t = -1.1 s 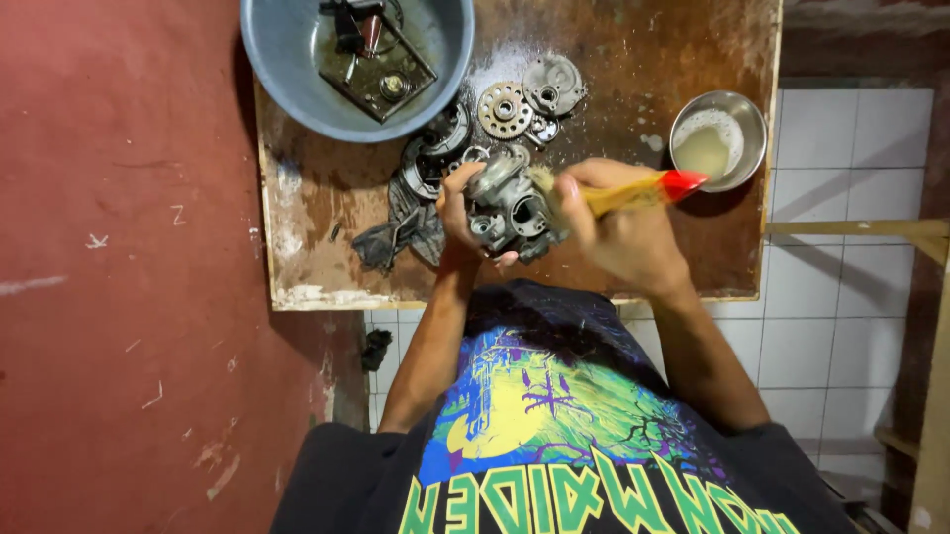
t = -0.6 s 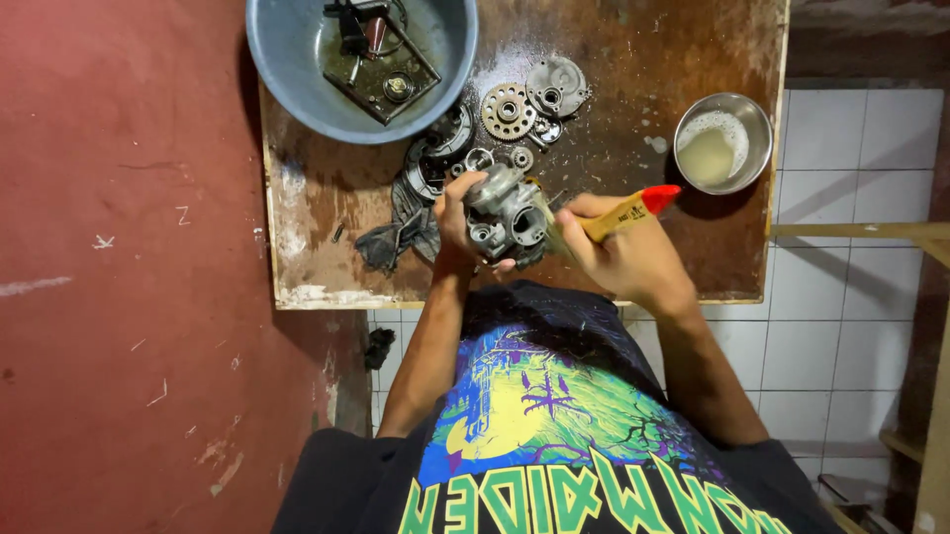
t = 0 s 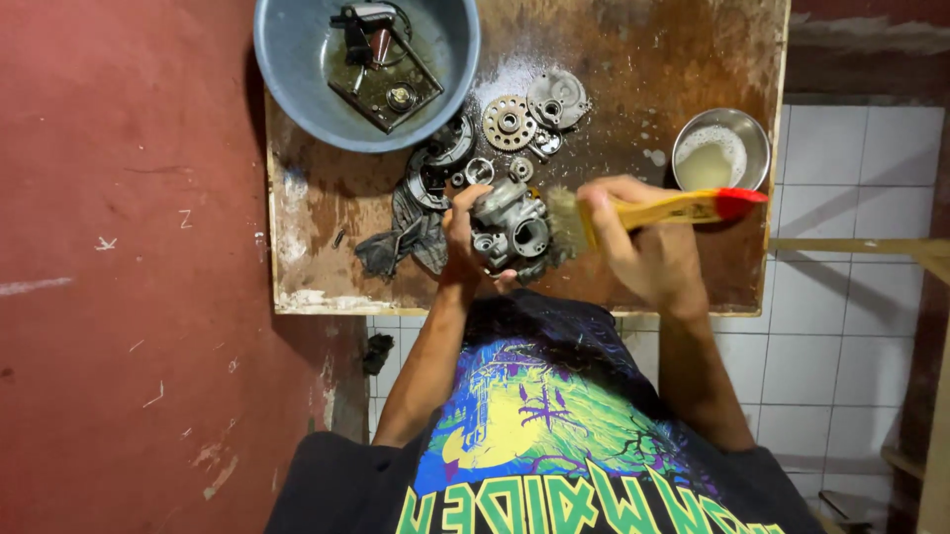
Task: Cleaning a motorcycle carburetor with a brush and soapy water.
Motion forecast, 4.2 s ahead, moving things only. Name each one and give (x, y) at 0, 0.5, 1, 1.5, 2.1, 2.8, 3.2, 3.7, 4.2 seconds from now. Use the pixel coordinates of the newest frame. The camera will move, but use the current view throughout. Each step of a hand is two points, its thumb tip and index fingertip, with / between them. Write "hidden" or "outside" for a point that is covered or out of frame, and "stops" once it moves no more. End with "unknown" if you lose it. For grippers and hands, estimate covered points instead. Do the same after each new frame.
yellow paintbrush with red tip: (653, 212) (646, 199) (704, 205) (625, 188) (635, 233) (646, 243) (640, 243) stops
gray metal carburetor: (512, 231) (521, 228) (513, 211) (521, 213) (545, 129) (604, 136) (611, 140) (599, 145) (599, 145)
curved metal brake shoe: (457, 147) (457, 147) (457, 147) (457, 147) (457, 147) (457, 147) (457, 147) (457, 147) (467, 128)
left hand: (519, 271)/(484, 189) (524, 267)/(489, 188) (465, 188)/(515, 178) (491, 185)/(539, 210) (567, 148)/(521, 116) (627, 169)/(589, 117) (620, 183)/(595, 121) (523, 160)/(512, 135) (481, 147)/(463, 138)
right hand: (585, 203)/(578, 202) (581, 194)/(574, 192) (649, 185)/(634, 181) (592, 175)/(586, 172) (615, 220)/(607, 235) (628, 230)/(621, 247) (623, 231)/(616, 247) (618, 230)/(607, 239) (619, 227)/(609, 236)

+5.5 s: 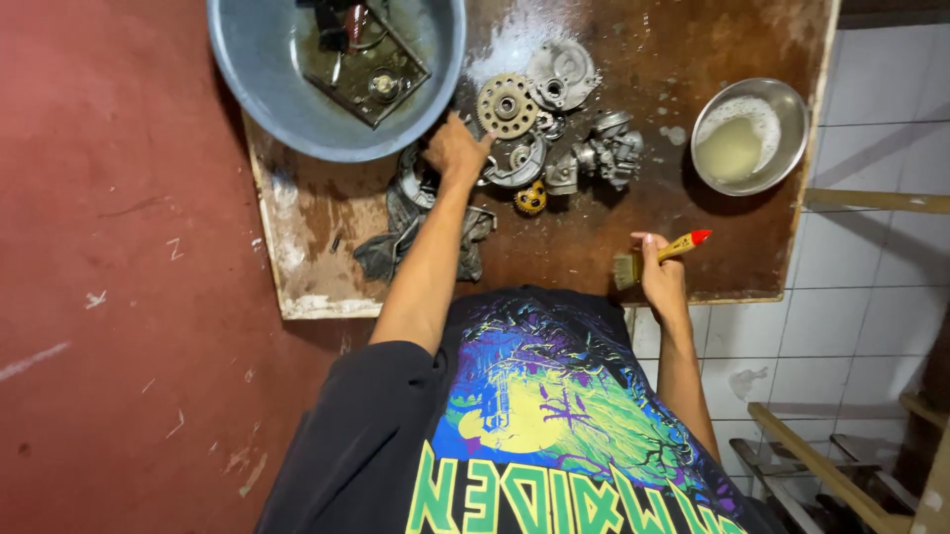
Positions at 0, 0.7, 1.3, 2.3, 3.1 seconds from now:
yellow paintbrush with red tip: (662, 254) (761, 143) (849, 159) (545, 205) (606, 116)
round metal plate with hub: hidden (505, 149) (518, 153) (518, 137) (526, 158)
left hand: (492, 137)/(446, 114) (481, 129)/(512, 118) (492, 142)/(515, 125) (485, 132)/(525, 110) (490, 133)/(532, 106)
right hand: (649, 237)/(634, 238) (742, 149)/(754, 147) (832, 141)/(842, 129) (524, 201)/(517, 185) (560, 121)/(564, 101)

